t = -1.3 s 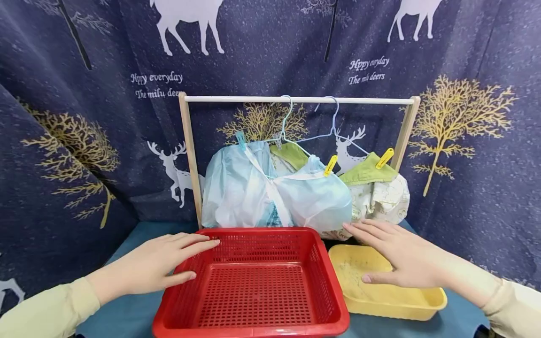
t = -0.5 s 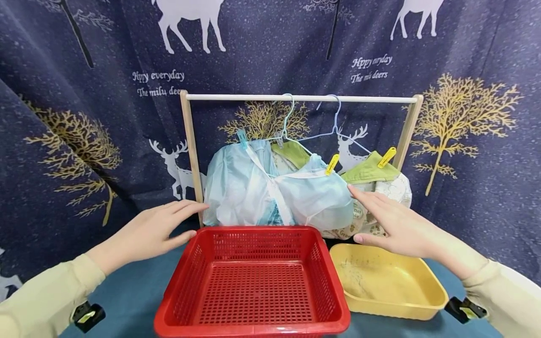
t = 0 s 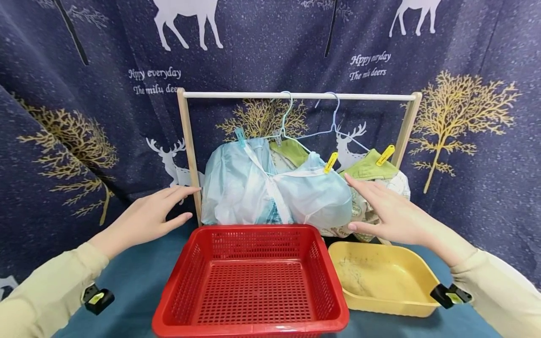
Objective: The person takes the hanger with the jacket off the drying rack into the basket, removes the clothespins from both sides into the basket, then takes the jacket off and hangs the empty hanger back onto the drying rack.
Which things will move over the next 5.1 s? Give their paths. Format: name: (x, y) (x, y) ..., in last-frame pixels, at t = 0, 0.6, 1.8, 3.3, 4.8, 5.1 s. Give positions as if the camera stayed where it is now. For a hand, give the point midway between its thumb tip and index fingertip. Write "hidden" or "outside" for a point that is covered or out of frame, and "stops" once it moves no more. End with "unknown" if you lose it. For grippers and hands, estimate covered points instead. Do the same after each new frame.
mint green hanger: (284, 148) (284, 148) (284, 148) (284, 148) (276, 147) (270, 146)
yellow clothespin: (330, 162) (330, 162) (330, 162) (330, 162) (323, 158) (318, 153)
teal clothespin: (241, 136) (241, 136) (241, 136) (241, 136) (233, 138) (229, 141)
left hand: (193, 203) (186, 187) (180, 165) (186, 163) stops
right hand: (347, 200) (339, 185) (338, 166) (335, 170) (331, 172) (328, 166)

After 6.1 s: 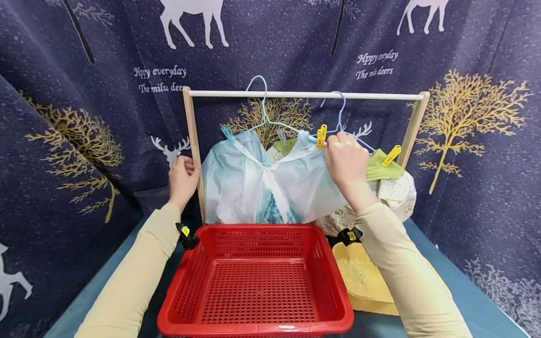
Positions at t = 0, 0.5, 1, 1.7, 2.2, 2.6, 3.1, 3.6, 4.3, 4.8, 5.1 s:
light blue jacket: (268, 181) (269, 181) (271, 187) (269, 200) (258, 209) (254, 210) (251, 216) (247, 230) (249, 233) (251, 237) (251, 239)
mint green hanger: (268, 133) (270, 135) (271, 147) (269, 185) (264, 212) (261, 224) (258, 237) (255, 256) (253, 247) (256, 245) (257, 244)
yellow clothespin: (321, 136) (326, 141) (331, 152) (332, 169) (327, 187) (329, 193) (334, 198) (335, 221) (330, 239) (332, 244) (329, 246)
teal clothespin: (228, 133) (226, 132) (224, 145) (220, 214) (213, 244) (206, 254) (196, 274) (188, 293) (184, 261) (193, 259) (196, 258)
right hand: (332, 145) (336, 151) (341, 163) (342, 174) (332, 187) (332, 189) (336, 192) (338, 217) (335, 246) (337, 253) (334, 257)

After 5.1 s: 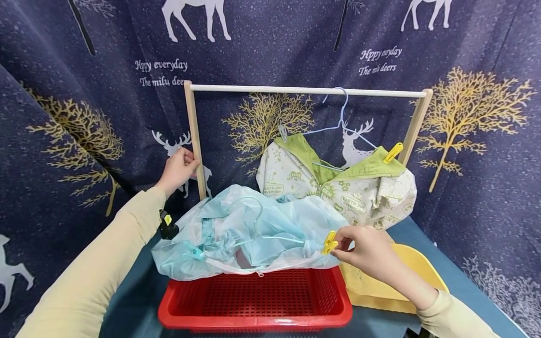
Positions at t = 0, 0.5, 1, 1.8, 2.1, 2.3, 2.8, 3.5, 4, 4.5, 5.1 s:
mint green hanger: (258, 239) (259, 235) (260, 228) (261, 223) stops
yellow clothespin: (330, 242) (328, 241) (326, 237) (322, 234) stops
teal clothespin: (197, 253) (201, 245) (205, 239) (207, 231) stops
left hand: (194, 159) (194, 160) (194, 161) (194, 163) (192, 168) (189, 173) (183, 180) (188, 205) (189, 223) (191, 236) (190, 246)

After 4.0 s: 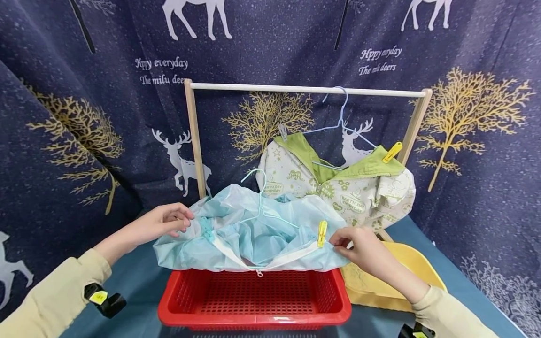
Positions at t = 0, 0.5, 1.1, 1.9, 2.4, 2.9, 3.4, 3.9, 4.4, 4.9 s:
left hand: (189, 221) (191, 235) (190, 244) stops
right hand: (333, 249) (332, 248) (332, 251) (324, 229) (322, 228) (322, 229) (322, 226) (325, 224) (330, 222) (336, 219)

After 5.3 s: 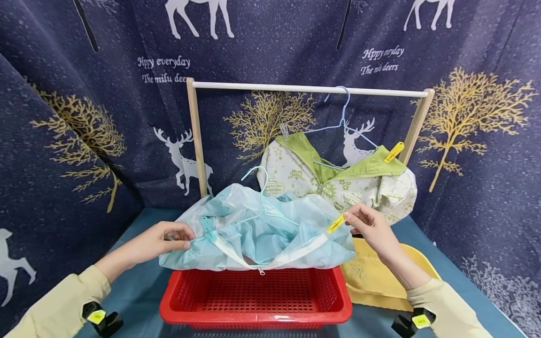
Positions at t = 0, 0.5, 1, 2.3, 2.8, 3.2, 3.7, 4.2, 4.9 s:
yellow clothespin: (336, 223) (353, 223) (365, 229) (385, 238) (370, 282) stops
right hand: (345, 216) (362, 219) (374, 223) (387, 230) (385, 227) (379, 224) (360, 212) (342, 205) (303, 201)

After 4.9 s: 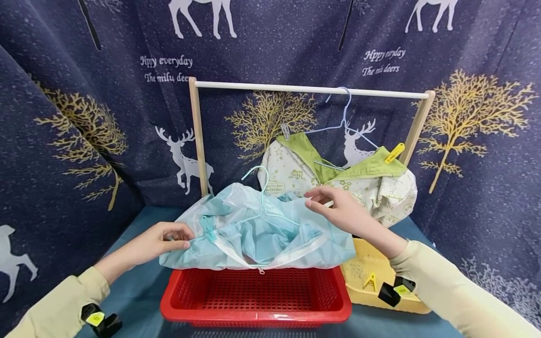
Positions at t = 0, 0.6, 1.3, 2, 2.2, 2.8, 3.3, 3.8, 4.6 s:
mint green hanger: (264, 219) (263, 218) (263, 218) (263, 199) (263, 200) (264, 210) (263, 211) (264, 208) (265, 190)
teal clothespin: (209, 227) (209, 227) (209, 227) (209, 227) (209, 227) (209, 235) (210, 232) (211, 225) (216, 218)
right hand: (304, 201) (276, 203) (243, 201) (208, 217) (202, 224) (201, 228) (205, 221) (204, 215) (213, 208)

